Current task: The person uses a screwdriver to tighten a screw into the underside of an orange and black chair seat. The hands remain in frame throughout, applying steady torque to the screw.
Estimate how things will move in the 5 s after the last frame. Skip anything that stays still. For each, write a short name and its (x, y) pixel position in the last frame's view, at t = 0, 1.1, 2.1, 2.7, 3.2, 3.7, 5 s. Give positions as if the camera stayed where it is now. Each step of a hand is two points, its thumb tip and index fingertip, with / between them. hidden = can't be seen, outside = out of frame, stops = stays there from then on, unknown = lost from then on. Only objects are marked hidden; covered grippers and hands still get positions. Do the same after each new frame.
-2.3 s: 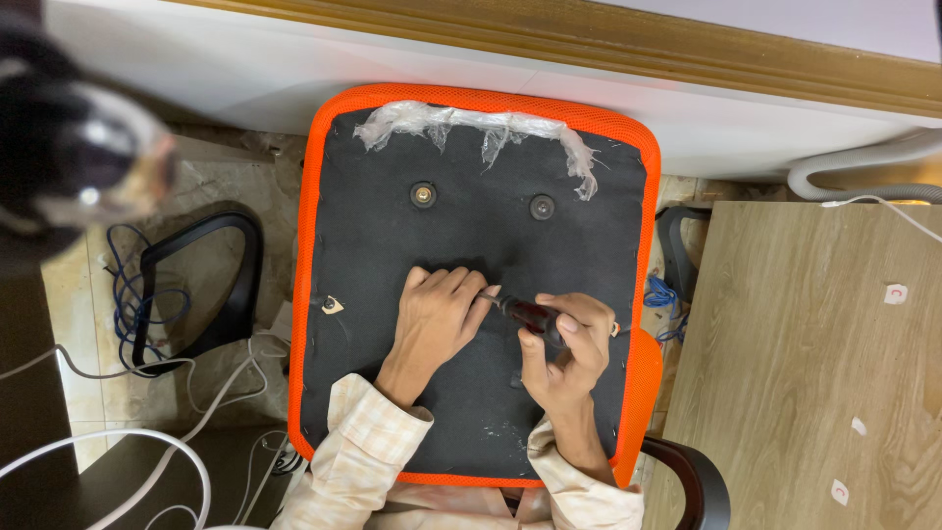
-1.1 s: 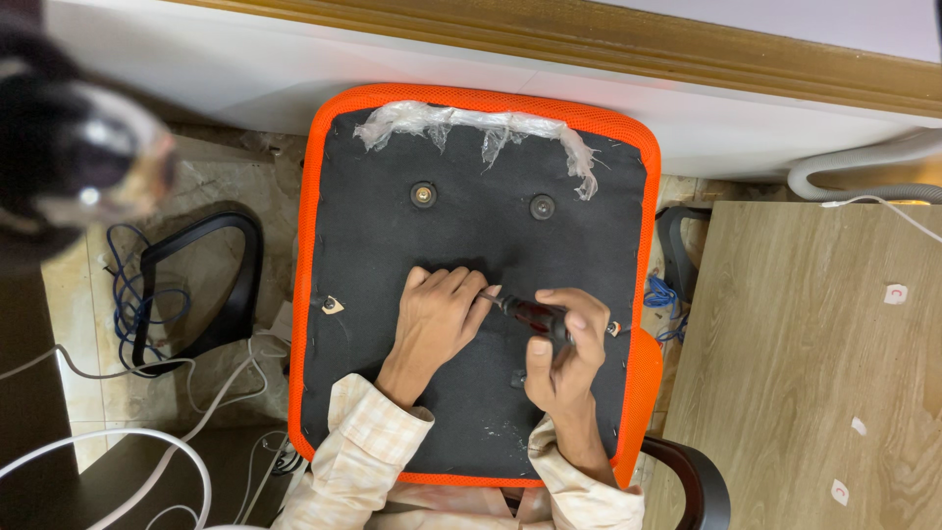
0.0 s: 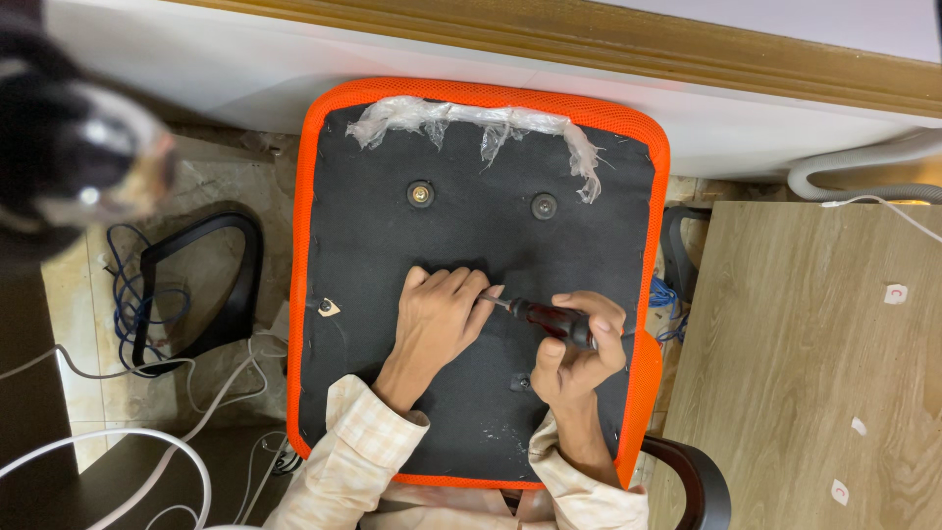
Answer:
black and red screwdriver: (545, 315) (554, 310) (564, 325) (568, 316) stops
right hand: (548, 339)/(600, 316) (556, 327)/(612, 308) (559, 344)/(625, 331) (570, 334)/(632, 309) (573, 337)/(638, 308) (583, 325)/(646, 296) (576, 330)/(637, 307)

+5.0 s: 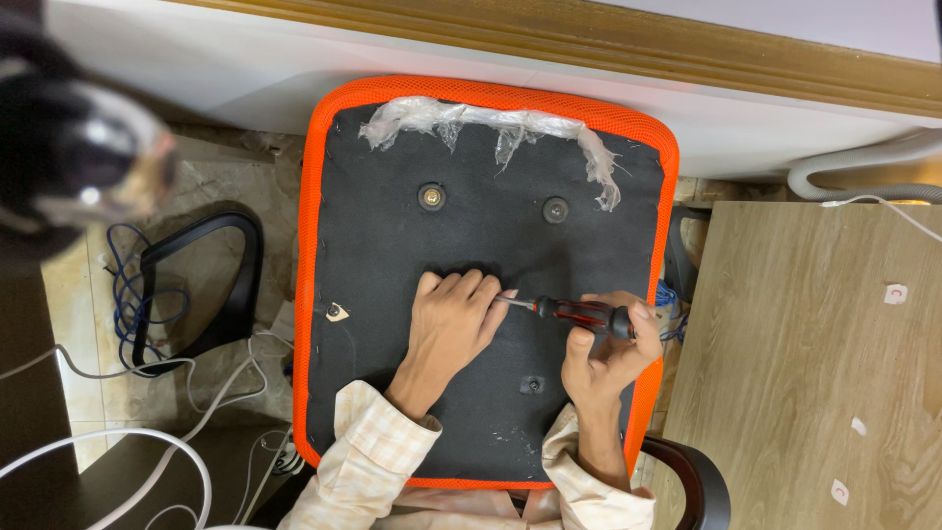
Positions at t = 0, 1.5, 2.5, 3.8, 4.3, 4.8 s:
black and red screwdriver: (571, 312) (570, 321) (575, 316) (568, 331) stops
right hand: (575, 329)/(636, 306) (567, 342)/(635, 320) (590, 337)/(647, 301) (569, 349)/(636, 331) (566, 345)/(624, 333) (567, 354)/(621, 333)

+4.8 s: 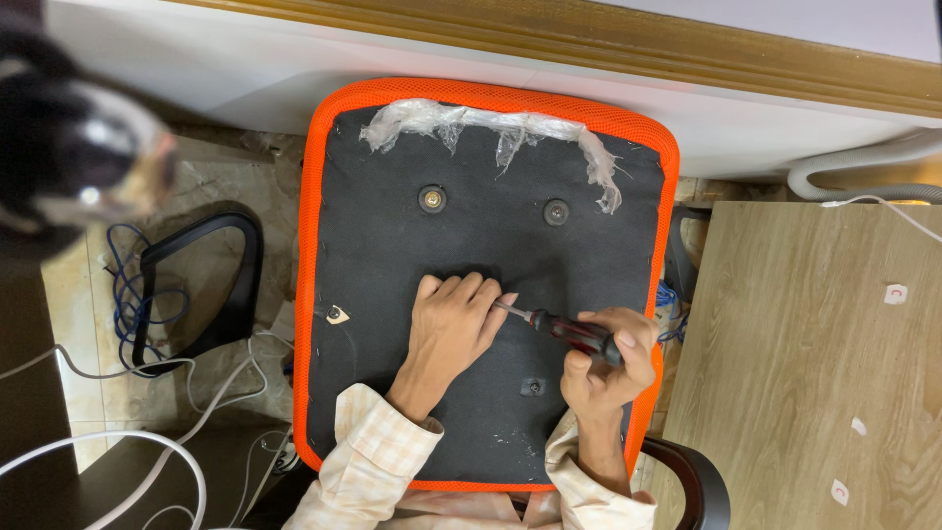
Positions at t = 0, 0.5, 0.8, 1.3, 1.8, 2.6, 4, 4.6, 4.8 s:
black and red screwdriver: (565, 330) (571, 330) (575, 319) (573, 327) (573, 324) (641, 359) (654, 346) (646, 350) (638, 358)
left hand: (512, 295)/(491, 297) (513, 294)/(492, 297) (512, 294)/(493, 294) (513, 294)/(492, 296) (513, 295)/(492, 297) (586, 324)/(575, 318) (583, 322)/(568, 310) stops
right hand: (568, 354)/(622, 334) (585, 353)/(638, 323) (582, 330)/(641, 306) (584, 352)/(641, 318) (576, 338)/(635, 313) (635, 365)/(707, 385) (663, 350)/(736, 363) (657, 369)/(728, 369) (645, 370)/(704, 387)

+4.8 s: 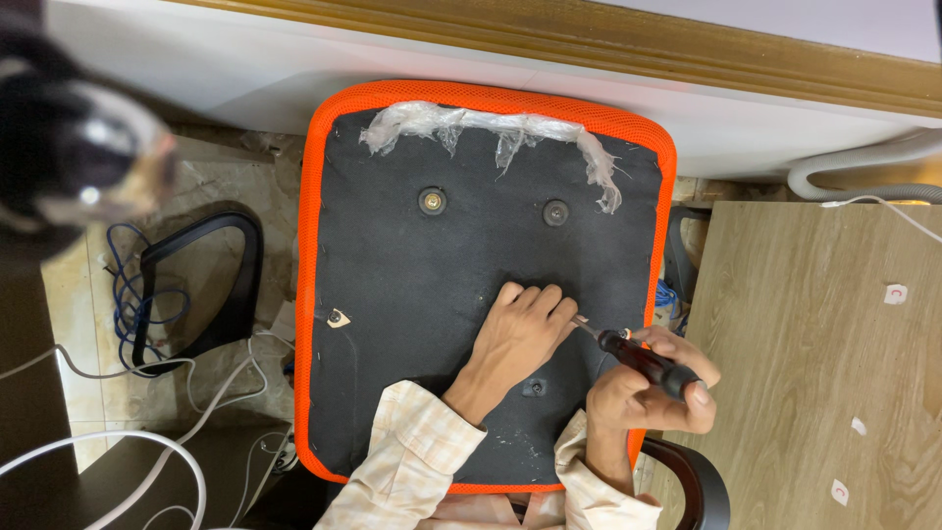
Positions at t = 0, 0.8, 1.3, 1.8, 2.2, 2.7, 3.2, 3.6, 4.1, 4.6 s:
black and red screwdriver: (636, 356) (629, 358) (649, 349) (642, 357) (643, 357) (642, 357) (638, 367) (623, 383) (627, 381) (638, 382)
left hand: (574, 321)/(565, 312) (573, 323)/(566, 315) (578, 323)/(566, 314) (578, 322)/(565, 313) (577, 323)/(564, 314) (576, 326)/(566, 315) (574, 327)/(565, 316) (570, 336)/(564, 325) stops
right hand: (643, 368)/(702, 385) (637, 385)/(698, 381) (655, 363)/(716, 367) (652, 374)/(708, 378) (652, 369)/(714, 375) (661, 390)/(712, 374) (650, 398)/(705, 384) (628, 418)/(682, 414) (631, 409)/(678, 403) (645, 402)/(707, 412)

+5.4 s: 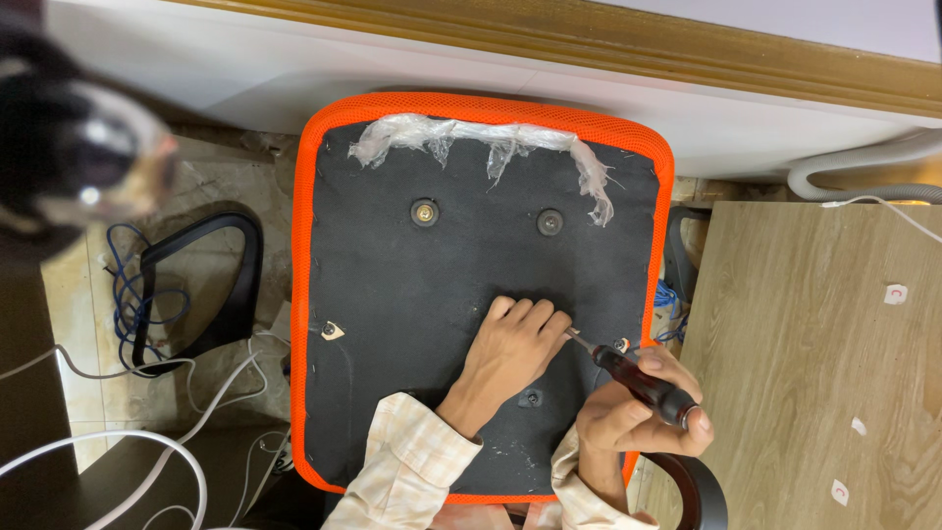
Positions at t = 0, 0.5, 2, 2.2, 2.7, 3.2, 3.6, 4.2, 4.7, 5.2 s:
black and red screwdriver: (634, 377) (634, 376) (635, 374) (634, 377) (631, 375) (628, 379) (621, 390) (616, 396) (624, 376) (639, 370)
right hand: (646, 400)/(703, 405) (627, 385)/(696, 404) (638, 387)/(702, 402) (645, 401)/(715, 400) (639, 397)/(697, 401) (626, 402)/(690, 411) (608, 416)/(675, 420) (626, 432)/(676, 423) (633, 402)/(690, 400) (647, 387)/(713, 395)

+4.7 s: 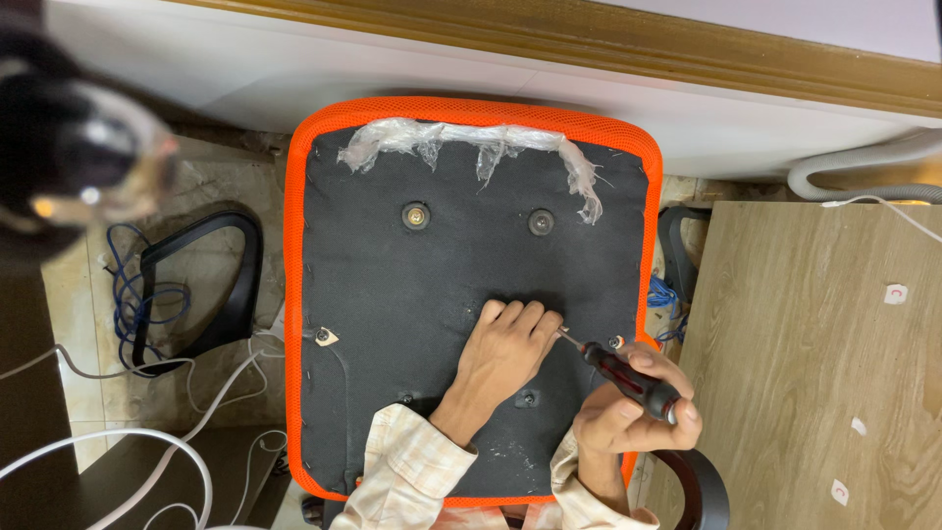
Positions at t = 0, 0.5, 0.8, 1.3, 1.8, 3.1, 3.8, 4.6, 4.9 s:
black and red screwdriver: (623, 375) (638, 369) (635, 372) (624, 379) (638, 380) (632, 368) (632, 364) (603, 338) (603, 333)
right hand: (632, 401)/(689, 399) (646, 386)/(712, 394) (644, 400)/(701, 400) (624, 391)/(688, 407) (637, 386)/(705, 412) (641, 393)/(705, 391) (642, 388)/(706, 379) (598, 358)/(653, 349) (608, 354)/(656, 337)

